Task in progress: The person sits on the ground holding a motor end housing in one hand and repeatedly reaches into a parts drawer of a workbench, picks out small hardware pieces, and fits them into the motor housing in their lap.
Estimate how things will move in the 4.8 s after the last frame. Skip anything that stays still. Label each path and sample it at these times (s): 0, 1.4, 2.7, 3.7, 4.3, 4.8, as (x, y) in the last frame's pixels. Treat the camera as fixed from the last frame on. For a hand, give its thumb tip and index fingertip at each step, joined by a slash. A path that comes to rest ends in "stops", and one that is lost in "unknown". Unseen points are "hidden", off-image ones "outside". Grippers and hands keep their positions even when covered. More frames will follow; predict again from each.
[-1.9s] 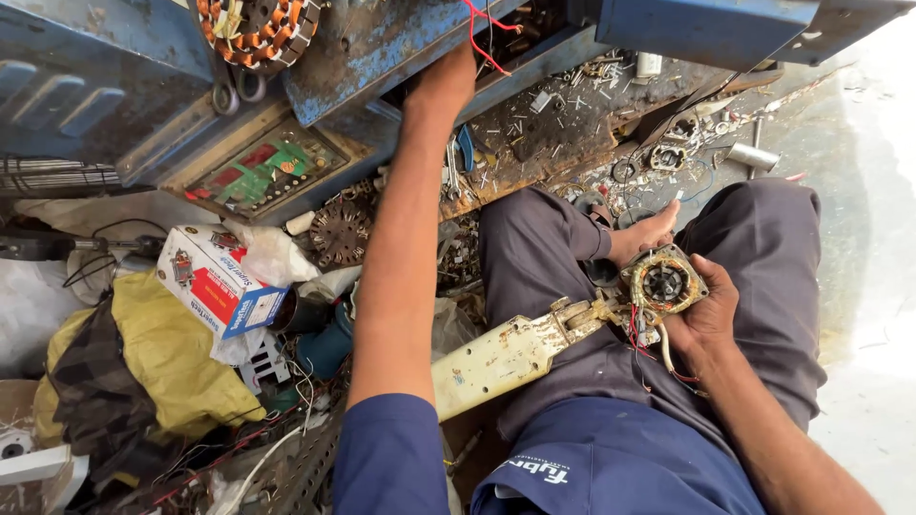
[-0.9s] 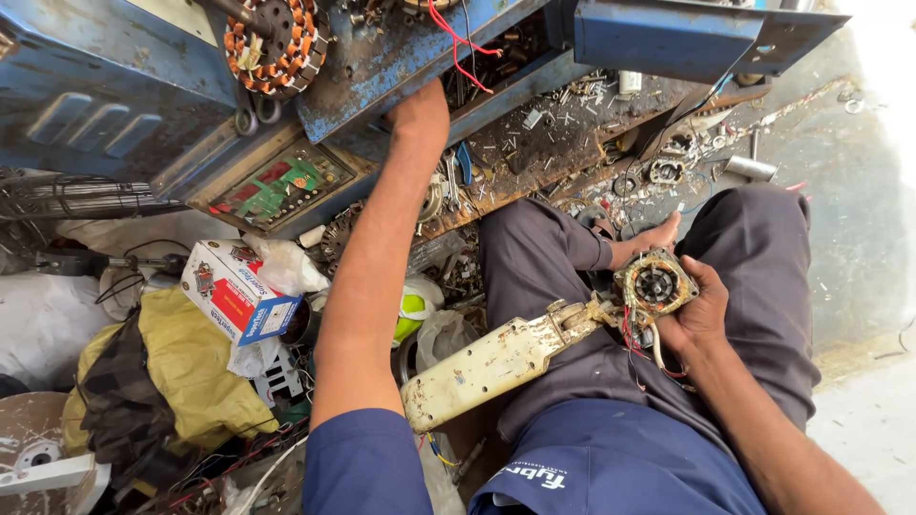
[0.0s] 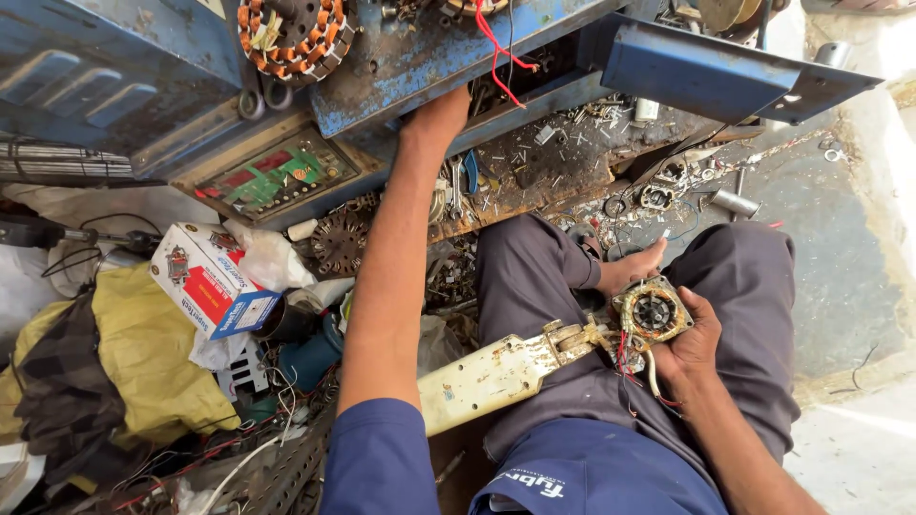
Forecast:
fan motor housing with copper windings and cream arm: (653, 312) (653, 309) (652, 303) (662, 309) (680, 319) (681, 320)
left hand: (461, 81)/(458, 56) (479, 72)/(480, 42) (489, 69)/(492, 67) (647, 312)/(646, 284) (702, 360)/(694, 341) (683, 338)/(681, 317)
right hand: (686, 288)/(651, 275) (687, 287)/(653, 276) (684, 280)/(651, 272) (695, 287)/(660, 271) (715, 299)/(685, 289) (714, 300)/(683, 290)

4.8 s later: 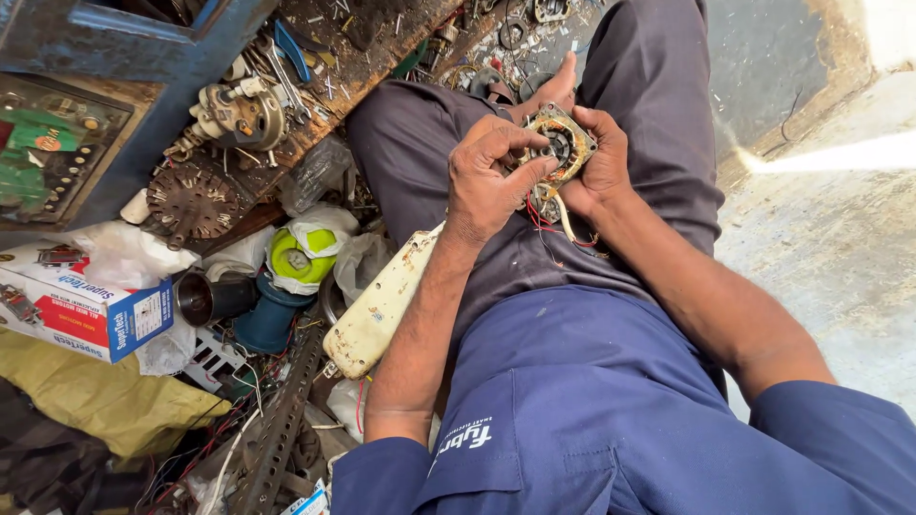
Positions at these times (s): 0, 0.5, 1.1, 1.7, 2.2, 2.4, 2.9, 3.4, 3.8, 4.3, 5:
fan motor housing with copper windings and cream arm: (558, 145) (556, 146) (561, 147) (562, 162) (564, 162) (565, 163) (562, 167) (557, 148) (543, 148) (557, 154) (556, 145)
small metal bush: (527, 154) (527, 162) (551, 159) (559, 164) (566, 168) (566, 171) hidden hidden hidden hidden hidden
left hand: (551, 163)/(542, 140) (556, 170)/(546, 149) (549, 165)/(550, 146) (554, 175)/(568, 158) (562, 176)/(593, 132) (564, 174)/(595, 129) (565, 177)/(577, 168) (553, 164)/(552, 161) (448, 100)/(452, 91) outside outside
right hand: (581, 108)/(551, 111) (579, 109)/(551, 112) (583, 108)/(553, 107) (587, 122)/(553, 120) (588, 122)/(558, 116) (587, 123)/(558, 119) (584, 126)/(555, 117) (566, 117)/(530, 117) (566, 110)/(533, 114) (578, 118)/(547, 119) (577, 112)/(549, 118)

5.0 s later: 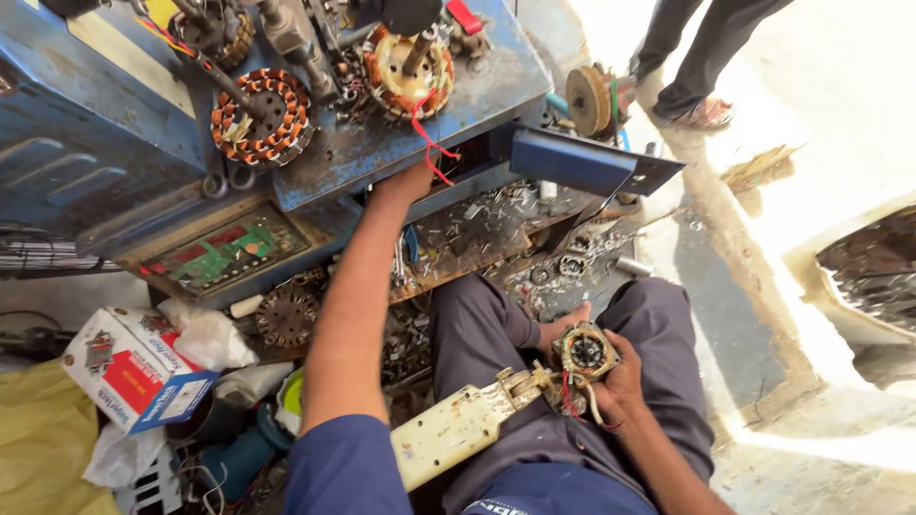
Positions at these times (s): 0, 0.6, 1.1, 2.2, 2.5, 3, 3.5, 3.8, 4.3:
fan motor housing with copper windings and cream arm: (587, 351) (584, 354) (601, 352) (595, 361) (598, 366) (583, 345) (581, 344) (579, 344) (570, 341)
left hand: (431, 151)/(431, 121) (476, 146)/(476, 126) (486, 141)/(488, 127) (458, 140)/(452, 123) (457, 150)/(446, 135) (460, 139)/(458, 133) (484, 133)/(476, 114) (479, 137)/(478, 110) (487, 127)/(479, 95)

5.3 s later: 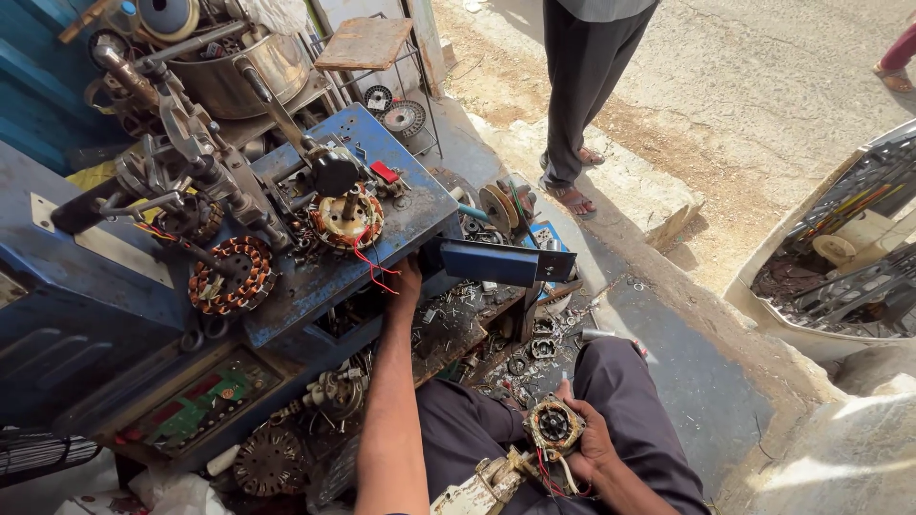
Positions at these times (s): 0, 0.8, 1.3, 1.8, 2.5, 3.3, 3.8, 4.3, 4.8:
fan motor housing with copper windings and cream arm: (554, 425) (554, 444) (550, 425) (558, 413) (558, 403) stops
left hand: (415, 252)/(405, 243) (415, 269)/(400, 249) (420, 251)/(410, 239) (375, 266)/(371, 258) (401, 250)/(398, 244) (414, 251)/(410, 241) (422, 259)/(427, 254) (383, 261)/(382, 254) (406, 255)/(404, 248)
right hand: (569, 399)/(549, 403) (571, 416)/(554, 406) (563, 401)/(545, 406) (568, 386)/(548, 392) (564, 379)/(545, 381) (564, 378)/(543, 379) stops

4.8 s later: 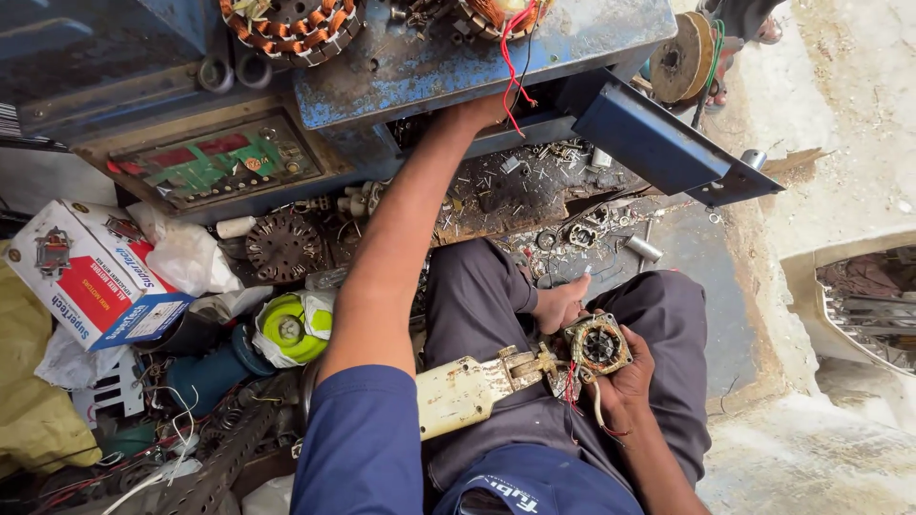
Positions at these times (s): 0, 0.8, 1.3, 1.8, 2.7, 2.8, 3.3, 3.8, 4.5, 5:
left hand: (515, 75)/(518, 64) (537, 45)/(529, 21) (515, 69)/(513, 64) (477, 95)/(487, 100) (541, 211)/(519, 148) (548, 175)/(508, 125) (542, 162)/(512, 128) (514, 162)/(519, 137) (488, 189)/(498, 162) (476, 182)/(488, 169)

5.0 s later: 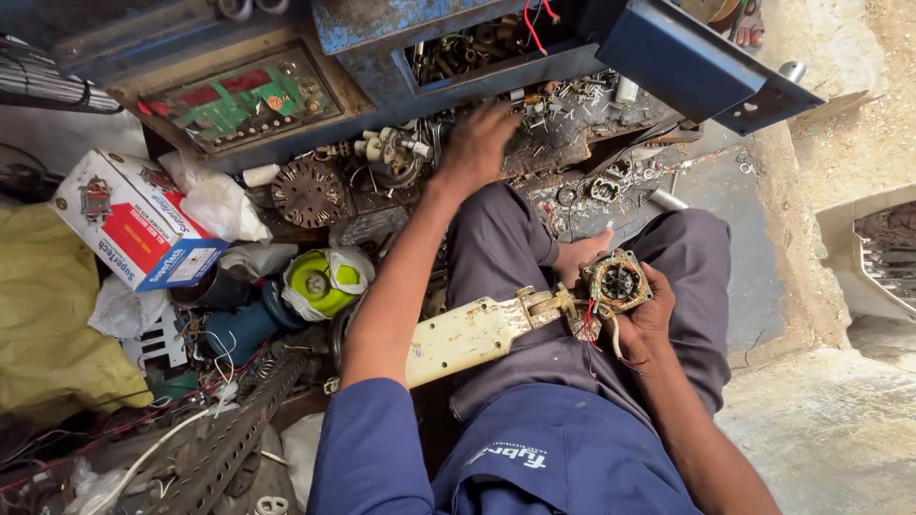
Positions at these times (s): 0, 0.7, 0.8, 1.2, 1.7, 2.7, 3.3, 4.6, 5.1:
left hand: (497, 129)/(510, 115) (453, 148)/(447, 117) (450, 144)/(444, 115) (503, 143)/(517, 115) (523, 114)/(523, 111) (622, 300)/(631, 294) (624, 308)/(623, 299) (623, 289)/(634, 287) (489, 173)/(507, 175)

